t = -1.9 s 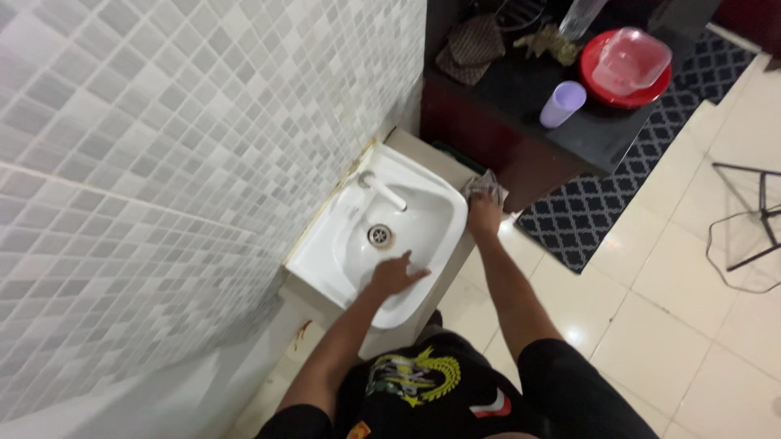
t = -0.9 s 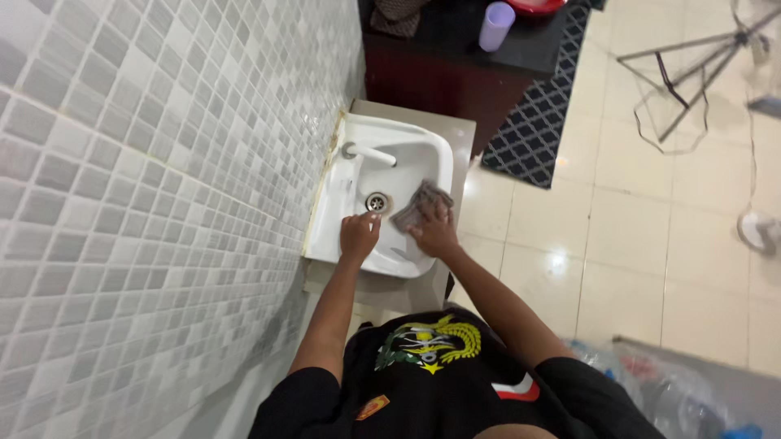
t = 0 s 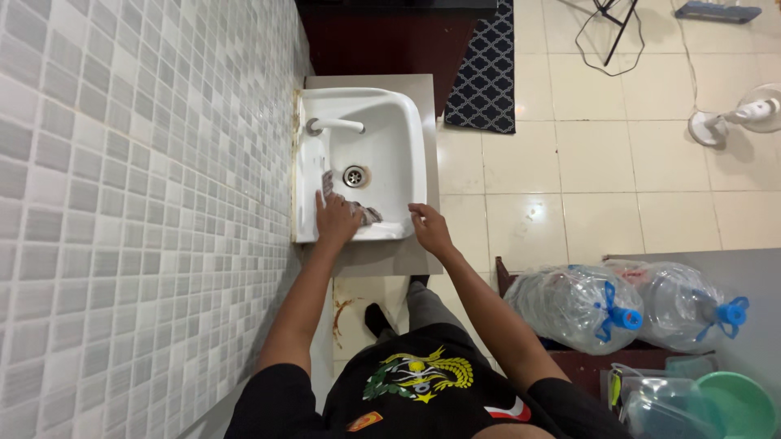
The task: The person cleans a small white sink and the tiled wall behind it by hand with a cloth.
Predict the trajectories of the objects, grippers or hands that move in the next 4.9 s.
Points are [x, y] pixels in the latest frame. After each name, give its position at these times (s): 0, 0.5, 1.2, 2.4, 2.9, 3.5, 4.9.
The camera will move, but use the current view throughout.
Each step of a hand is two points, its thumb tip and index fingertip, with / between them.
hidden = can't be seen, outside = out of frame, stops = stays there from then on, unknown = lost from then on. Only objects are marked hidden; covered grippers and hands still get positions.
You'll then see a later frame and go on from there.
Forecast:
gray-brown patterned cloth: [345, 205] [366, 201] [403, 161] [396, 180] [407, 172] [382, 95] [382, 227]
left hand: [360, 211]/[345, 206] [397, 215]/[380, 205] [426, 165]/[403, 148] [416, 206]/[406, 183] [353, 190]/[338, 164] [350, 186]/[332, 159] [350, 239]/[341, 223]
right hand: [414, 212]/[409, 205] [437, 180]/[431, 176] [430, 140]/[426, 137] [400, 189]/[398, 168] [396, 206]/[405, 180] [388, 111]/[394, 91] [370, 259]/[379, 229]

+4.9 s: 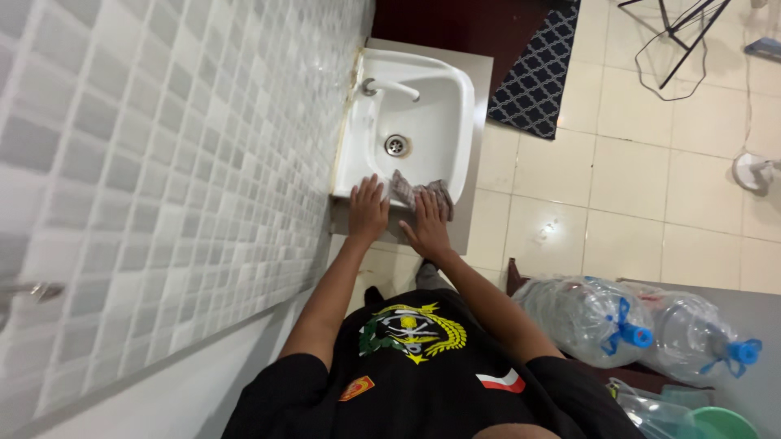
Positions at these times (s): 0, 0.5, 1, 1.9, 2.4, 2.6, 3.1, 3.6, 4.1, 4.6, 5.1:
gray-brown patterned cloth: [421, 195] [400, 196] [405, 235] [416, 236] [427, 243] [384, 230] [407, 235] [445, 230] [451, 227] [466, 219] [474, 175]
left hand: [387, 201]/[381, 184] [356, 221]/[359, 192] [363, 249]/[366, 221] [389, 247]/[394, 241] [419, 251]/[428, 237] [373, 247]/[378, 224] [386, 264]/[401, 233] [443, 252]/[452, 228] [457, 254]/[468, 222] [470, 230]/[472, 203] [476, 195]/[477, 169]
right hand: [403, 224]/[418, 196] [403, 212]/[401, 194] [398, 251]/[402, 231] [424, 252]/[422, 234] [424, 254]/[429, 238] [382, 241]/[380, 227] [405, 249]/[405, 236] [449, 252]/[462, 235] [474, 227]/[471, 221] [475, 219]/[471, 212] [478, 185]/[475, 178]

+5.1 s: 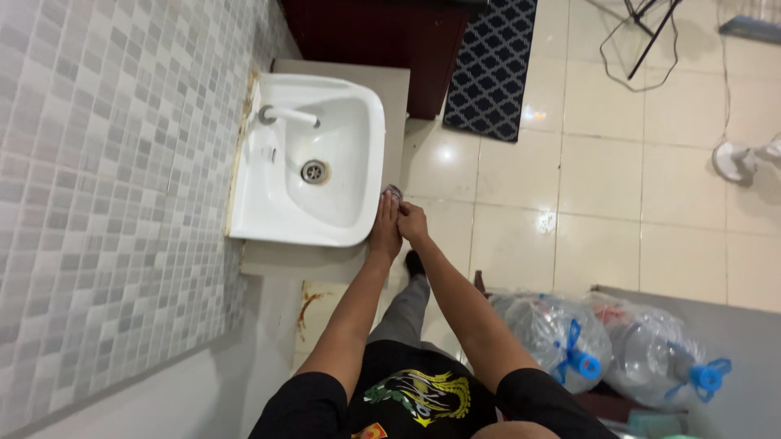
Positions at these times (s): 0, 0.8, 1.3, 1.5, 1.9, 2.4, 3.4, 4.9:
gray-brown patterned cloth: [392, 201] [396, 119] [394, 91] [396, 79] [386, 81] [347, 80] [361, 87] [357, 158]
left hand: [395, 222]/[393, 195] [404, 136]/[399, 112] [406, 86]/[396, 70] [408, 78]/[394, 61] [402, 75]/[376, 68] [366, 59]/[335, 61] [379, 74]/[353, 75] [367, 180]/[352, 181]
right hand: [397, 211]/[394, 203] [405, 125]/[401, 122] [402, 79]/[403, 84] [405, 72]/[405, 73] [387, 68]/[383, 68] [337, 60]/[342, 74] [358, 72]/[358, 74] [357, 164]/[348, 153]

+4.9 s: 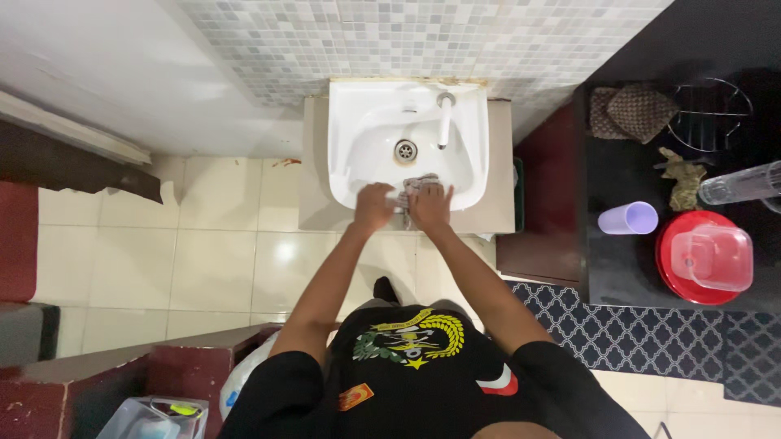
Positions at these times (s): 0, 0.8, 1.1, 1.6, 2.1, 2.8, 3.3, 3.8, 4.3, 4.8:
gray-brown patterned cloth: [417, 193] [450, 185] [435, 181] [374, 181] [411, 184] [429, 162] [420, 184] [362, 161] [353, 145] [338, 88]
left hand: [395, 203]/[393, 190] [381, 197]/[364, 185] [379, 196]/[369, 188] [369, 176]/[364, 183] [380, 175]/[367, 186] [385, 174]/[378, 183] [389, 175]/[373, 166] [371, 179]/[365, 155] [342, 171]/[342, 149] [347, 99]/[344, 98]
right hand: [410, 192]/[422, 184] [444, 201]/[454, 191] [429, 191]/[436, 191] [370, 189]/[375, 191] [415, 203]/[418, 190] [420, 186]/[432, 166] [424, 191]/[425, 190] [373, 144]/[356, 161] [414, 169]/[415, 176] [406, 178]/[423, 188]

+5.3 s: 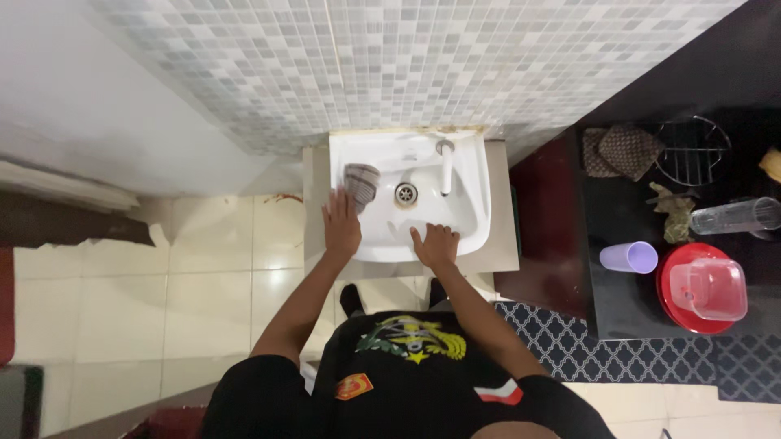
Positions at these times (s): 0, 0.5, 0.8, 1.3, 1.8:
gray-brown patterned cloth: [359, 185] [434, 211] [449, 212] [443, 150] [441, 145]
left hand: [353, 218]/[349, 193] [430, 231]/[422, 203] [439, 209]/[441, 213] [430, 154]/[417, 144] [381, 235]/[372, 230]
right hand: [412, 232]/[428, 230] [439, 212]/[435, 213] [469, 207]/[465, 201] [449, 160]/[461, 140] [431, 147]/[445, 141]

